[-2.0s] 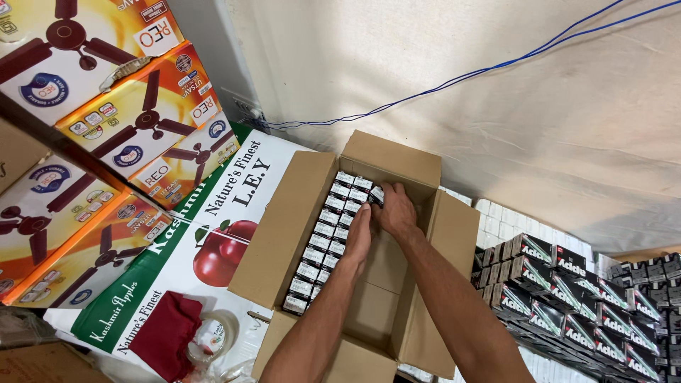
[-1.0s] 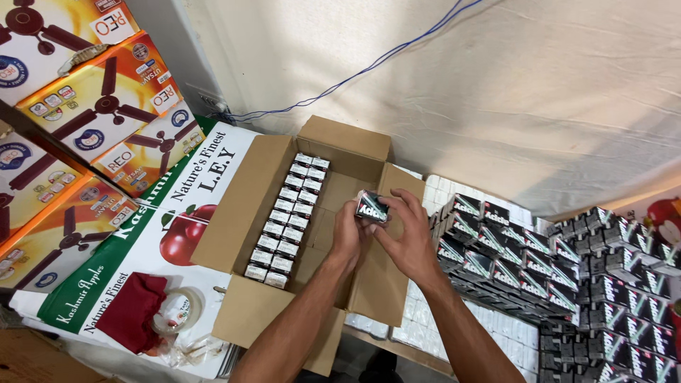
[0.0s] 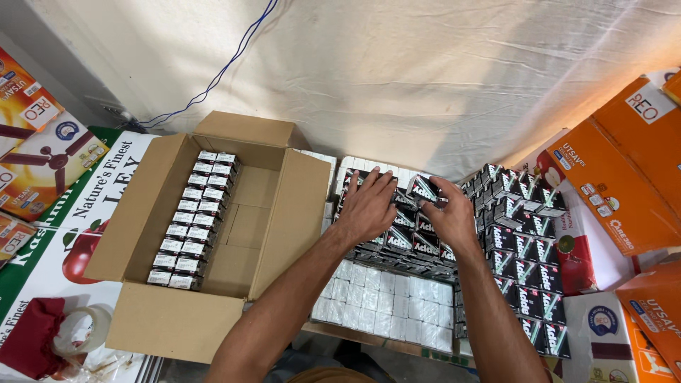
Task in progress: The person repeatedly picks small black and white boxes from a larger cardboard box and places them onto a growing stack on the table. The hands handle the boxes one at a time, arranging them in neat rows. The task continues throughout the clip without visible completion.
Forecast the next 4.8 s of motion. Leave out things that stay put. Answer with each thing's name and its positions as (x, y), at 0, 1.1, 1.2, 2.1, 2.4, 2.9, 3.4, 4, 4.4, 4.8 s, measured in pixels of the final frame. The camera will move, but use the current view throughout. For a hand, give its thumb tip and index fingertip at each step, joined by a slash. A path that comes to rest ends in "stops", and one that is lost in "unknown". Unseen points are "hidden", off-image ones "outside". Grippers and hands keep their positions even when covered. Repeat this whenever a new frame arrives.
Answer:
small black and white box: (426, 190) (413, 190) (412, 190) (412, 190) (412, 190) (410, 189) hidden hidden hidden hidden
small black and white box: (181, 283) (181, 283) (181, 283) (181, 283) (181, 283) (181, 283) (181, 283) (181, 283) (186, 275) (192, 271)
left hand: (392, 204)/(395, 182) (394, 203)/(398, 185) (394, 203)/(398, 185) (392, 203)/(396, 186) (393, 204)/(396, 185) (383, 196)/(387, 178) (278, 217)/(278, 208) (137, 283)/(137, 271) (150, 285)/(153, 274) (162, 282)/(161, 262)
right hand: (424, 204)/(432, 176) (410, 207)/(409, 176) (411, 207)/(409, 175) (411, 206)/(409, 176) (410, 206)/(407, 175) (408, 191)/(402, 161) (306, 198)/(296, 182) (191, 276)/(171, 266) (187, 273)/(177, 272) (187, 283)/(169, 266)

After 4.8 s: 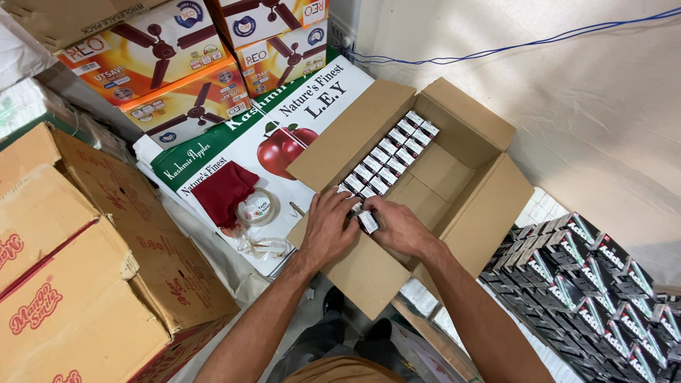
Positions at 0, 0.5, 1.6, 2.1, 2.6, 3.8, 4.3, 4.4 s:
small black and white box: (367, 220) (429, 226) (630, 306) (635, 300) (628, 299) hidden hidden hidden
left hand: (354, 220)/(359, 201) (434, 252)/(432, 215) (598, 319)/(622, 294) (597, 302)/(617, 289) (595, 289)/(610, 275) (448, 231)/(444, 226) (371, 216)/(365, 212) (370, 214)/(363, 211)
right hand: (374, 233)/(364, 209) (433, 248)/(445, 212) (631, 315)/(645, 291) (660, 306)/(678, 282) (639, 297)/(656, 274) (471, 236)/(467, 220) (378, 220)/(372, 211) (372, 221)/(369, 207)

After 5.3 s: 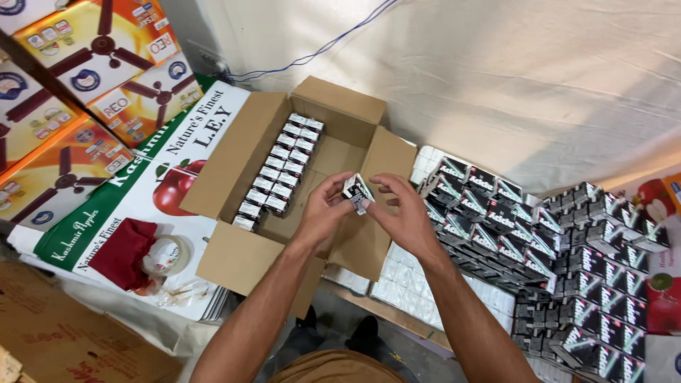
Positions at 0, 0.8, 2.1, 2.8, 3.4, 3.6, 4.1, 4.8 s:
small black and white box: (358, 193) (561, 206) (545, 206) hidden hidden hidden hidden hidden
small black and white box: (276, 203) (276, 203) (276, 203) (276, 203) (276, 202) (275, 201) (284, 192) (385, 202)
left hand: (353, 206)/(353, 171) (517, 226)/(526, 200) (520, 222)/(521, 198) (379, 211)/(385, 205) (253, 185)/(258, 194) (248, 179)/(257, 192) (270, 187)/(266, 185) (370, 188)/(385, 198)
right hand: (366, 202)/(371, 178) (559, 221)/(576, 199) (542, 213)/(545, 191) (408, 199)/(404, 187) (287, 212)/(285, 200) (282, 211)/(285, 199) (282, 203)/(294, 191) (387, 216)/(396, 182)

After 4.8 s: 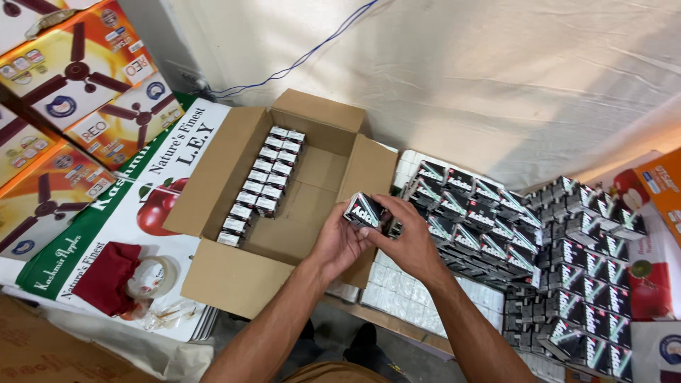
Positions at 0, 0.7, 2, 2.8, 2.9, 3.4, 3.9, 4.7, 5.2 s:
small black and white box: (366, 212) (528, 225) (520, 227) hidden hidden hidden hidden hidden hidden
small black and white box: (266, 204) (266, 204) (266, 204) (266, 204) (266, 204) (266, 204) (270, 204) (311, 202) (460, 228)
left hand: (350, 199)/(365, 207) (472, 228)/(477, 218) (489, 231)/(495, 224) (433, 219)/(441, 217) (410, 216)/(417, 215) (282, 208)/(285, 203) (258, 200)/(269, 212) (302, 190)/(312, 195) (442, 218)/(447, 230)
right hand: (366, 226)/(373, 192) (528, 240)/(544, 214) (526, 243)/(524, 222) (480, 219)/(478, 206) (442, 218)/(439, 207) (301, 217)/(296, 204) (277, 216)/(279, 200) (308, 217)/(316, 202) (466, 245)/(469, 213)

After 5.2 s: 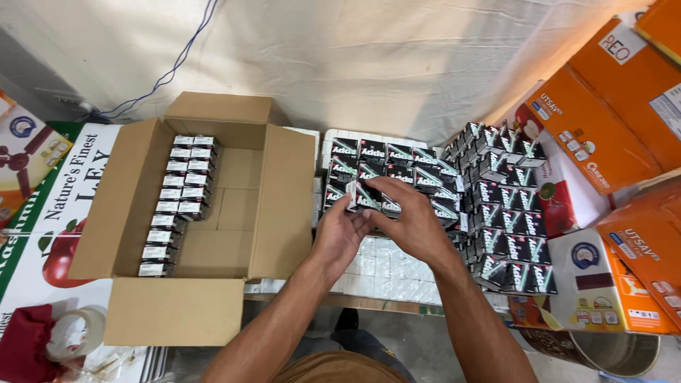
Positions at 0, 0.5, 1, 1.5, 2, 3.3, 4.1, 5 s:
small black and white box: (364, 197) (479, 161) (464, 168) (461, 169) (463, 166) (460, 169) (437, 153) hidden
left hand: (350, 191)/(359, 201) (478, 130)/(479, 132) (499, 129)/(458, 159) (497, 129)/(460, 160) (496, 129)/(460, 160) (494, 132)/(460, 161) (449, 112)/(448, 119) (182, 206)/(203, 211)
right hand: (370, 213)/(365, 181) (477, 174)/(480, 150) (456, 178)/(454, 156) (452, 180)/(455, 152) (456, 179)/(457, 153) (454, 183)/(454, 153) (465, 142)/(455, 126) (211, 214)/(205, 202)

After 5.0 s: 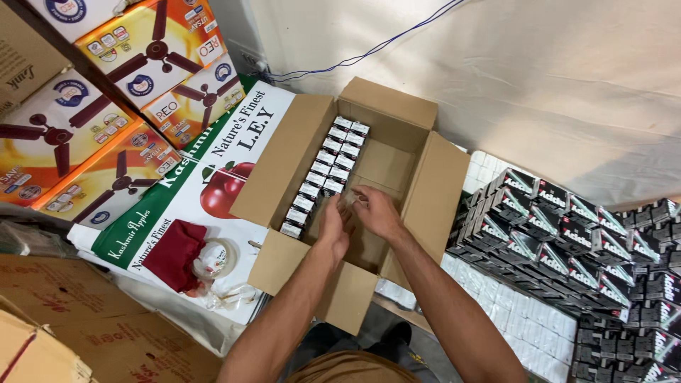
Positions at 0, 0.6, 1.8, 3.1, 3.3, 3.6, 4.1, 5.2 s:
small black and white box: (333, 186) (337, 190) (635, 291) (664, 279) hidden hidden hidden hidden
left hand: (340, 189)/(345, 197) (332, 186)/(341, 194) (594, 286)/(597, 287) (627, 292)/(634, 264) (615, 281)/(629, 259) (561, 246)/(570, 235) (400, 217)/(405, 214) (354, 183)/(337, 184)
right hand: (355, 203)/(351, 189) (338, 202)/(344, 190) (624, 311)/(650, 278) (672, 278)/(673, 262) (658, 265)/(661, 251) (612, 242)/(610, 228) (408, 216)/(402, 203) (350, 204)/(346, 192)

